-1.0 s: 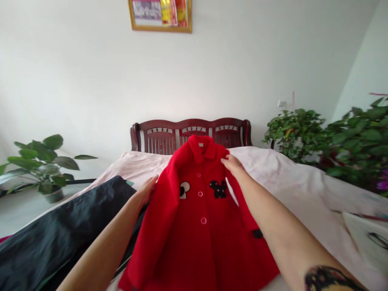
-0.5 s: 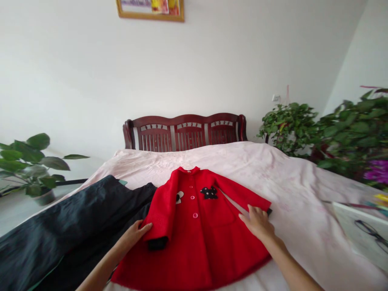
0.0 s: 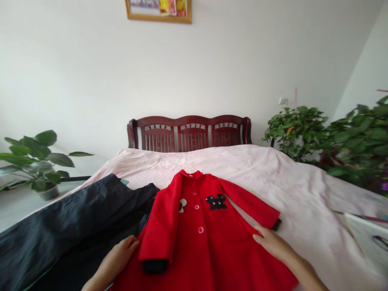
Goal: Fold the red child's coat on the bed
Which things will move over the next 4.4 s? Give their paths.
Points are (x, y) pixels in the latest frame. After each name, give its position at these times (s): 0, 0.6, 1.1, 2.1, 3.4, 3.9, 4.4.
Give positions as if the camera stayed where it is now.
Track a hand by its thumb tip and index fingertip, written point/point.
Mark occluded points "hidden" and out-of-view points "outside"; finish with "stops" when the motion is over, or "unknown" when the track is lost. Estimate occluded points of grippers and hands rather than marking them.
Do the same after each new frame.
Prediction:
red child's coat: (200, 234) (196, 209) (198, 214) (198, 214) (198, 214) (198, 214) (197, 207)
left hand: (142, 237)/(139, 243) (155, 235)/(163, 219) (117, 195)/(118, 189) (170, 205)/(169, 198) (182, 208)/(183, 198) (183, 211)/(184, 202) (182, 210)/(183, 202)
right hand: (255, 229)/(253, 228) (251, 202)/(248, 201) (250, 182)/(252, 179) (212, 196)/(214, 190) (214, 195)/(213, 191) (239, 178)/(239, 178) (234, 172)/(233, 167)

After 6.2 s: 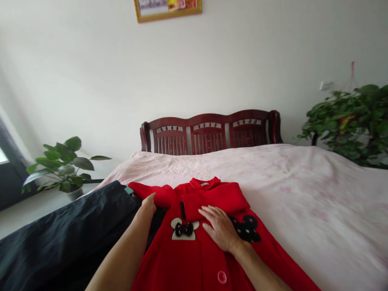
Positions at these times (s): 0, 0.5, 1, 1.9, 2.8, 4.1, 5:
red child's coat: hidden (211, 239) (209, 242) hidden outside stops

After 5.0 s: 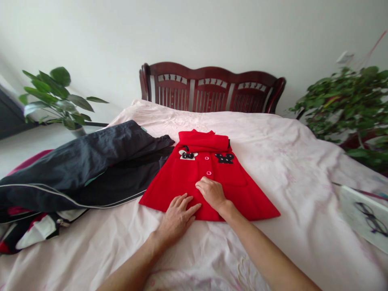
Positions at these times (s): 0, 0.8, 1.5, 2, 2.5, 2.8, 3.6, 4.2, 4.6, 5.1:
left hand: (194, 214)/(202, 204) (193, 214)/(201, 204) (192, 216)/(204, 209) (199, 222)/(213, 210) (199, 220)/(213, 211) (204, 219)/(214, 211) (207, 219)/(213, 211) (207, 221)/(214, 217) (205, 221)/(215, 216) (208, 225)/(215, 218)
right hand: (198, 185)/(198, 187) (204, 185)/(203, 188) (204, 188)/(202, 191) (221, 200)/(219, 201) (218, 192)/(217, 198) (218, 192)/(217, 199) unknown

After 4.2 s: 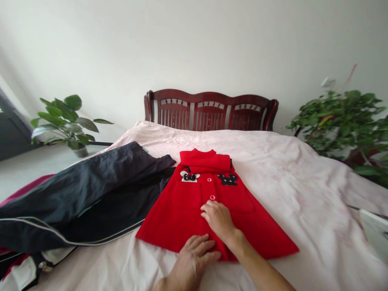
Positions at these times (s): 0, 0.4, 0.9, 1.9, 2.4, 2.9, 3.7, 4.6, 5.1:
red child's coat: (212, 199) (212, 199) (212, 199) (212, 199) (212, 199) (211, 204) (210, 208) stops
left hand: (214, 261)/(222, 255) (211, 261)/(222, 254) (215, 266)/(222, 256) (216, 271)/(225, 253) (210, 254)/(220, 245) (195, 216)/(197, 214) (208, 256)/(223, 244) (178, 249)/(188, 235) (149, 222)/(143, 216)
right hand: (204, 212)/(202, 212) (208, 204)/(207, 207) (196, 216)/(195, 219) (180, 205)/(179, 208) unknown

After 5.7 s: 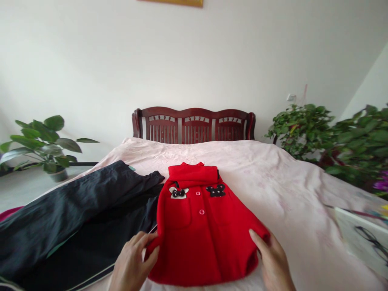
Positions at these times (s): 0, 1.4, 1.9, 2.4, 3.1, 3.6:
red child's coat: (202, 222) (220, 236) (204, 218) (203, 223) (213, 184) (212, 210)
left hand: (158, 245)/(160, 238) (154, 241)/(158, 229) (179, 191)/(178, 195) (178, 192)/(173, 192) (172, 190)/(172, 182) (174, 205)/(183, 204)
right hand: (249, 228)/(253, 216) (285, 247)/(269, 242) unknown

